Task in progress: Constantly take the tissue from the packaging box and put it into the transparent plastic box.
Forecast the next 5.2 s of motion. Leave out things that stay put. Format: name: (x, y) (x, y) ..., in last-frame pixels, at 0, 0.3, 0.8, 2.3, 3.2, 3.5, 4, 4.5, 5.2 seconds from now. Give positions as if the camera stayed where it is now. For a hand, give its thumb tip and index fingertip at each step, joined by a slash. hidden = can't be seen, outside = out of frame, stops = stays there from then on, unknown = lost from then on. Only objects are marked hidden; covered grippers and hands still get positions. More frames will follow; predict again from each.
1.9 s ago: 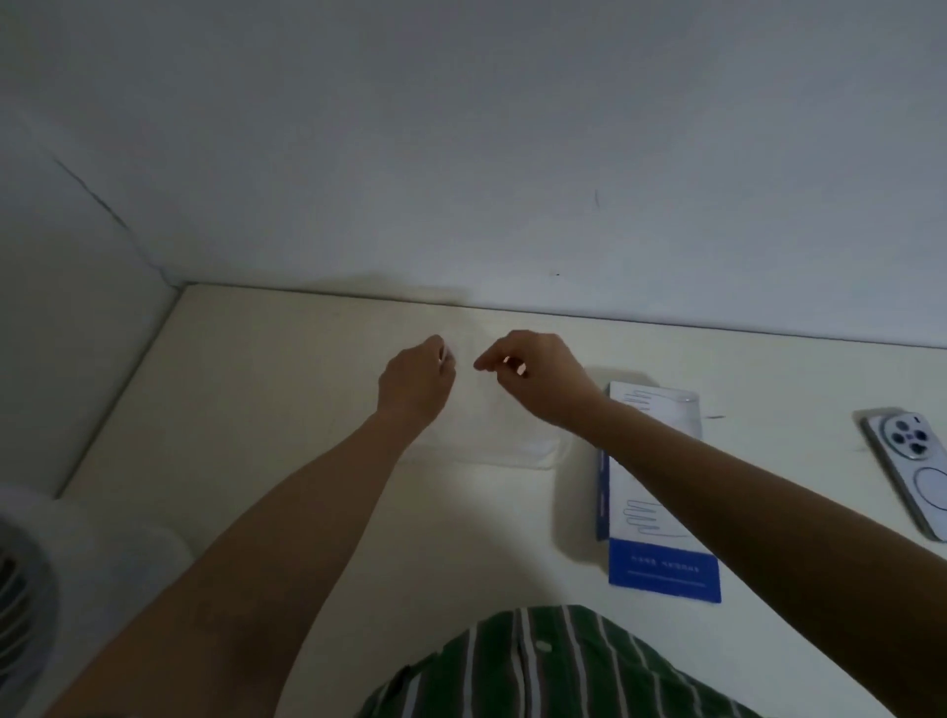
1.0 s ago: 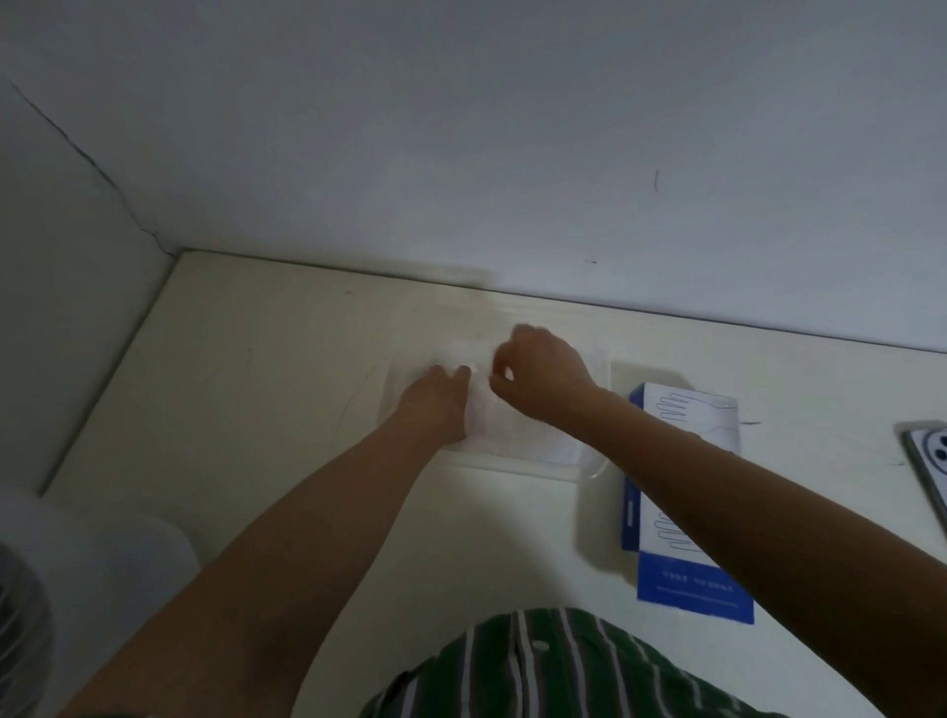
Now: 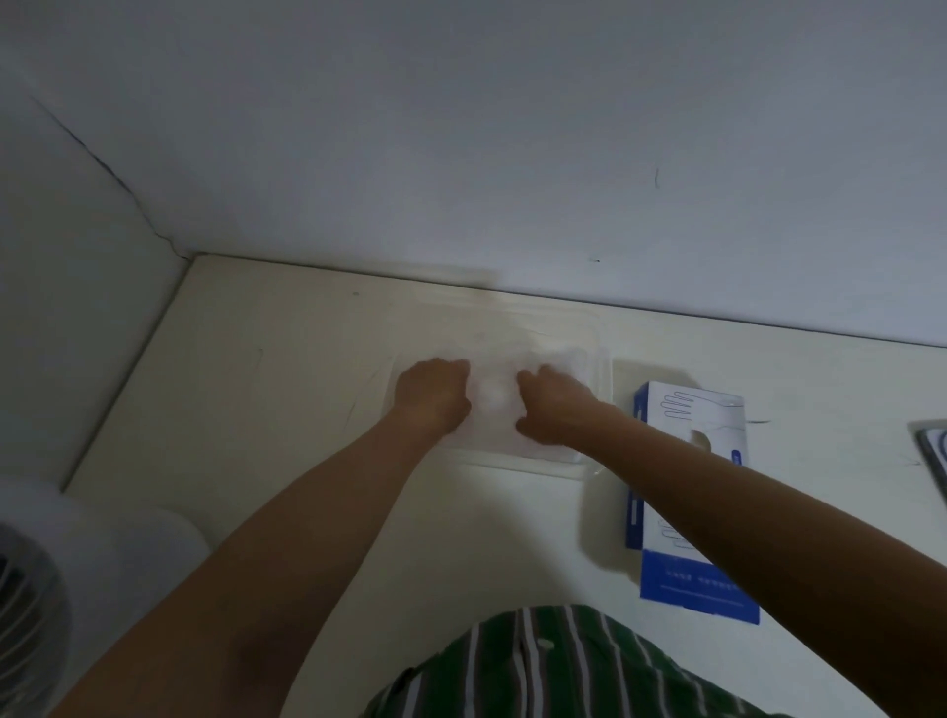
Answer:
translucent plastic glove: (496, 400) (571, 438) (571, 438) (571, 438) hidden hidden hidden hidden hidden
translucent plastic glove: hidden hidden hidden (800, 436) (502, 409) (499, 400) (498, 408) (497, 402) (539, 422)
left hand: (457, 393)/(461, 367) (548, 347)/(546, 347) (682, 466)/(676, 445) (753, 383)/(700, 383) (460, 358)/(454, 368) (434, 358)/(455, 319) (463, 423)/(474, 371) (451, 430)/(469, 370) (519, 344)/(522, 344)
right hand: (518, 415)/(521, 373) (599, 343)/(590, 348) (698, 466)/(690, 462) (780, 389)/(769, 400) (526, 380)/(516, 360) (510, 402)/(517, 375) (494, 352)/(487, 344) (515, 428)/(513, 383) (562, 343)/(556, 346)

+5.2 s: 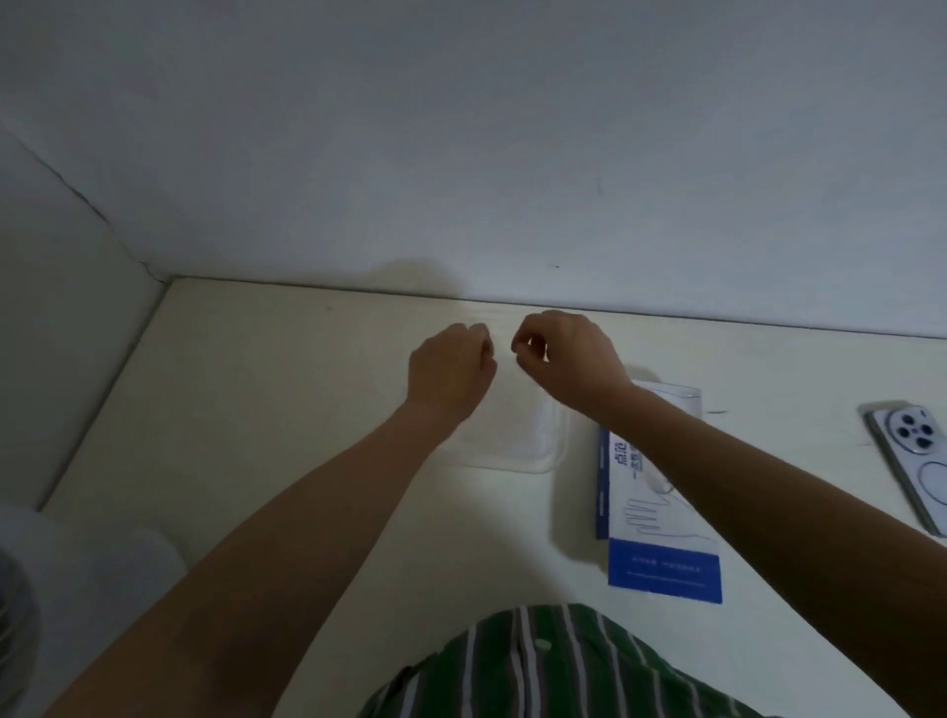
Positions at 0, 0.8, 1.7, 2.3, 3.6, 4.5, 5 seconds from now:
translucent plastic glove: hidden (638, 449) (662, 441) (688, 406) (467, 402) (469, 409) (440, 393)
left hand: (481, 346)/(485, 346) (644, 470)/(630, 424) (633, 476)/(625, 426) (662, 343)/(674, 388) (406, 367)/(425, 337) (438, 376)/(434, 365) (634, 376)/(635, 376)
right hand: (521, 342)/(516, 346) (650, 464)/(659, 466) (707, 417)/(702, 427) (757, 401)/(729, 406) (462, 413)/(459, 378) (472, 397)/(467, 375) (644, 410)/(638, 419)

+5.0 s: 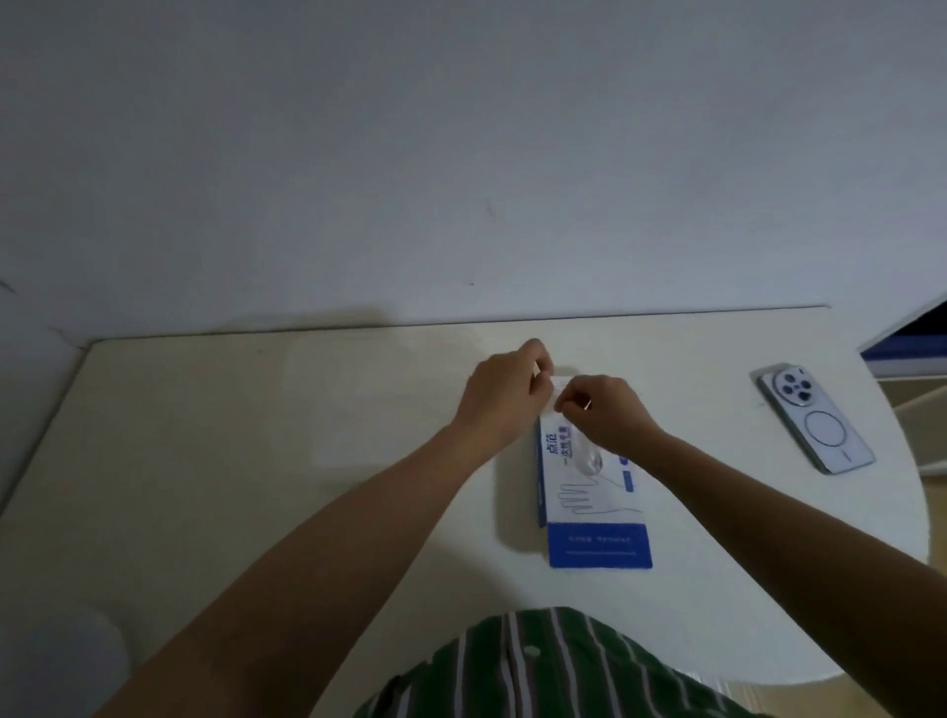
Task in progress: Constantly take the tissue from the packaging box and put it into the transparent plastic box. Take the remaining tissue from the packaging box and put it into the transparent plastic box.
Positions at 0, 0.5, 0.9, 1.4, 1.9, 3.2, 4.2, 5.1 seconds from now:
translucent plastic glove: hidden (589, 444) (605, 425) (662, 421) (566, 435) (397, 415) (397, 423) (397, 423)
left hand: (543, 369)/(544, 370) (576, 453)/(563, 425) (571, 465)/(561, 427) (571, 417)/(564, 424) (522, 358)/(521, 395) (371, 417)/(384, 398) (380, 395)/(375, 387) (570, 484)/(563, 445)
right hand: (564, 401)/(560, 410) (584, 441)/(601, 427) (607, 393)/(612, 399) (661, 370)/(643, 358) (548, 388)/(537, 362) (408, 457)/(392, 427) (406, 401)/(399, 391) (581, 458)/(586, 459)

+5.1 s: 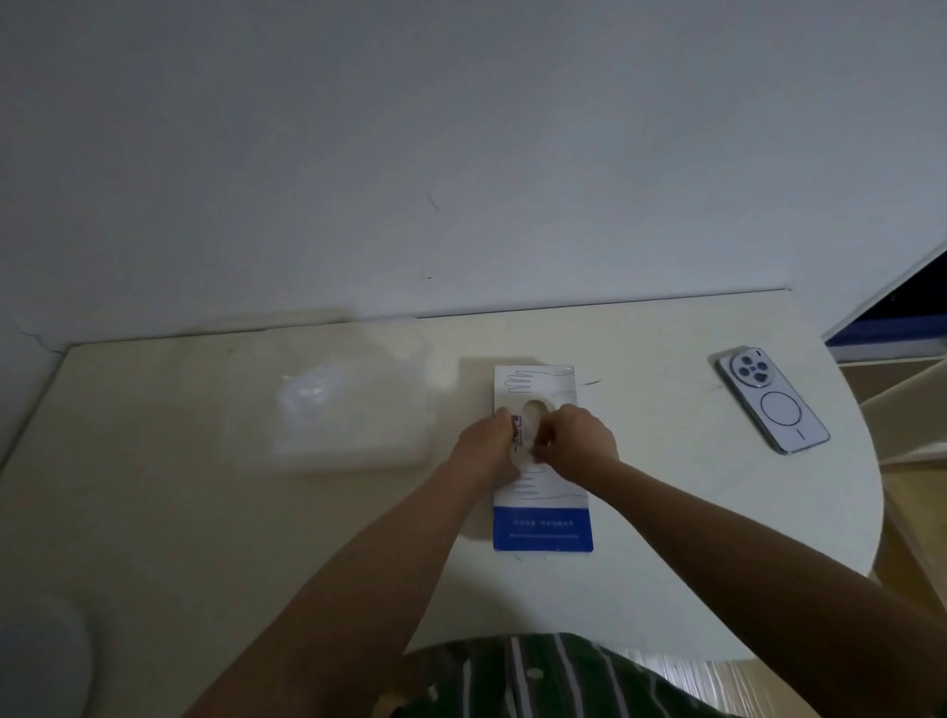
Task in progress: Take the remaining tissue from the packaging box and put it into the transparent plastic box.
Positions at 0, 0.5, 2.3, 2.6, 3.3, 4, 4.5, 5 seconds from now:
translucent plastic glove: (534, 429) (565, 385) (358, 414) (354, 414) (337, 417) stops
translucent plastic glove: hidden hidden hidden hidden hidden (541, 422) (557, 405) (442, 410)
left hand: (520, 468)/(513, 430) (518, 427)/(517, 434) (347, 456)/(336, 397) (359, 405)/(327, 392) (496, 380)/(499, 379) (522, 461)/(513, 424) (492, 395)/(510, 420) (418, 355)/(434, 360)
right hand: (533, 443)/(539, 444) (602, 351)/(581, 357) unknown

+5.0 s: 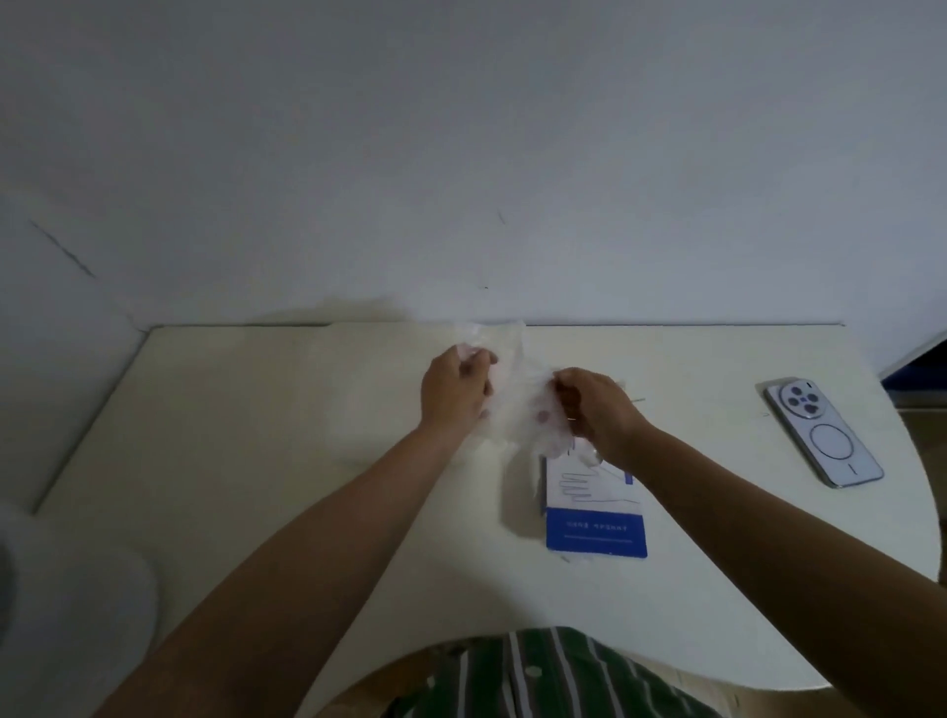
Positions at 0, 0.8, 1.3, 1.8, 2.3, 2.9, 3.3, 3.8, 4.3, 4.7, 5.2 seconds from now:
translucent plastic glove: (518, 397) (391, 390) (393, 384) (399, 389) (398, 402) (397, 398) (403, 406) stops
translucent plastic glove: hidden hidden hidden hidden hidden hidden hidden (588, 448) (598, 432) (608, 403) (521, 415)
left hand: (480, 354)/(494, 361) (361, 353)/(374, 366) (362, 360)/(372, 372) (406, 420)/(401, 389) (399, 446)/(399, 397) (401, 449)/(399, 399) (420, 362)/(421, 364) (582, 463)/(579, 439) (564, 492)/(560, 452) (539, 379)/(563, 395) (484, 369)/(487, 371)
right hand: (565, 377)/(541, 391) (438, 347)/(440, 333) (398, 391)/(390, 376) (413, 443)/(416, 402) (411, 388)/(417, 369) (420, 423)/(445, 376) (481, 365)/(465, 370) (589, 463)/(594, 471) (620, 407)/(612, 412) (633, 385)/(625, 403) (505, 380)/(523, 355)

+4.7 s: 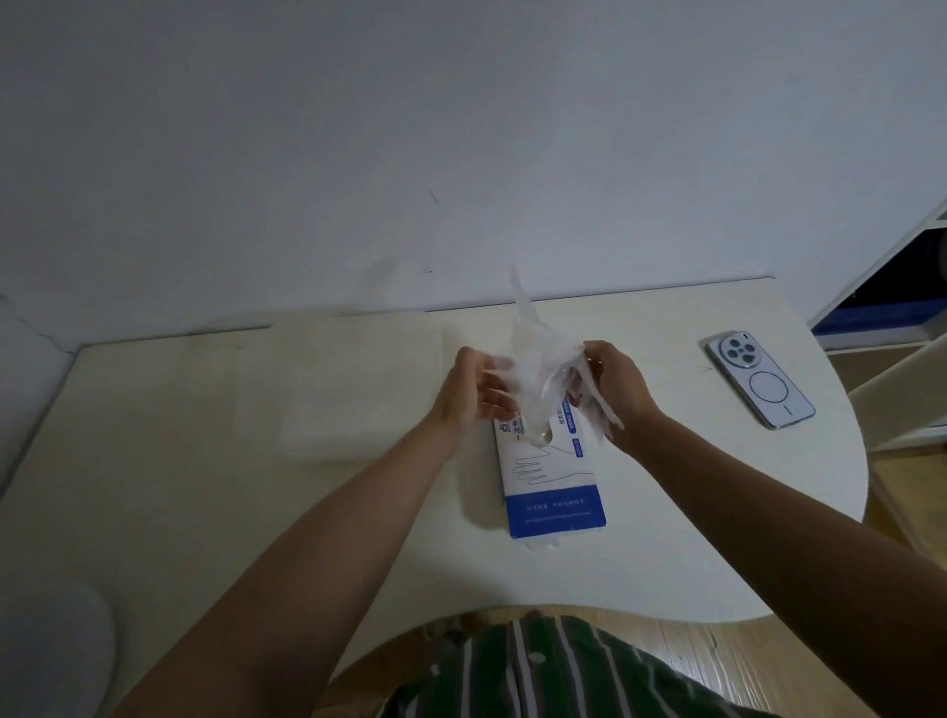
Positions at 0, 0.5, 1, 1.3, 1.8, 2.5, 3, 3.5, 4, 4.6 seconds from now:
translucent plastic glove: (545, 370) (461, 391) (392, 408) (360, 390) (326, 412) (339, 392) stops
left hand: (486, 357)/(512, 371) (431, 353)/(435, 354) (371, 366)/(368, 371) (349, 362)/(345, 368) (313, 363)/(319, 370) (347, 420)/(340, 391) (366, 404)/(339, 375) (365, 360)/(368, 353) (525, 413)/(523, 406) (529, 455)/(514, 422)
right hand: (577, 353)/(570, 371) (449, 361)/(468, 334) (375, 412)/(396, 339) (416, 363)/(407, 352) (337, 367)/(321, 369) (362, 432)/(361, 388) (371, 433)/(393, 370) (385, 354)/(373, 354) (535, 425)/(534, 424) (539, 424)/(543, 428)

